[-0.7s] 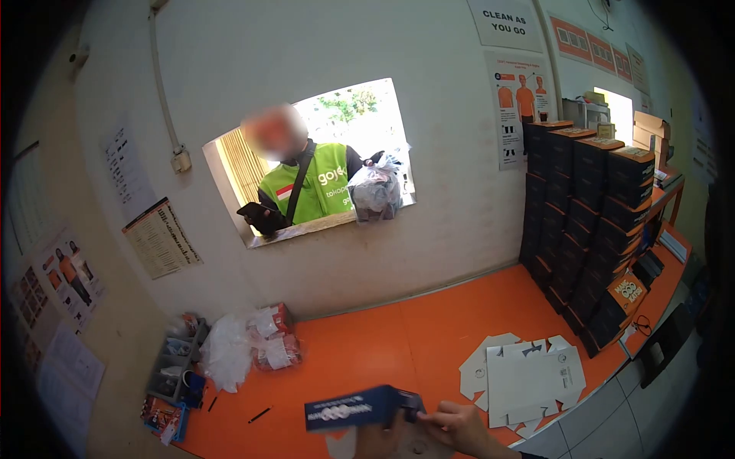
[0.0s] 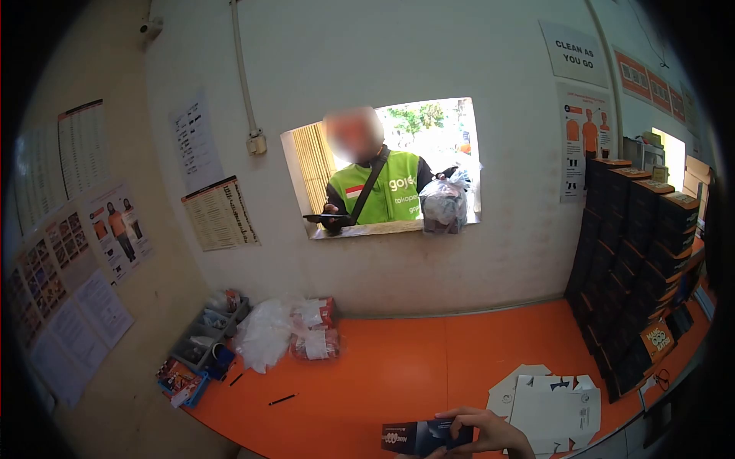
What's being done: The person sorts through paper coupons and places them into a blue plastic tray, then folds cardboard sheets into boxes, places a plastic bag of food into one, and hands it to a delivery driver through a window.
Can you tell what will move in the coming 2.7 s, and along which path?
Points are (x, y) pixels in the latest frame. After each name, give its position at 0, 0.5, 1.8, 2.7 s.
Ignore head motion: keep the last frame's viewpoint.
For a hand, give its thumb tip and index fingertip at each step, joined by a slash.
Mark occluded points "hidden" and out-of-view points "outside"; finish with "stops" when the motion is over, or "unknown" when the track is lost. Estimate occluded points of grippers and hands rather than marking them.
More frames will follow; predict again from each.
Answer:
dark blue cardboard food box: (427, 437) (430, 439) (435, 431) (296, 434)
left hand: (443, 450)/(445, 436) outside/(452, 454) outside (292, 446)/(285, 418)
right hand: (453, 452)/(461, 436) (452, 455)/(456, 441) (454, 447)/(461, 432) (316, 443)/(317, 432)

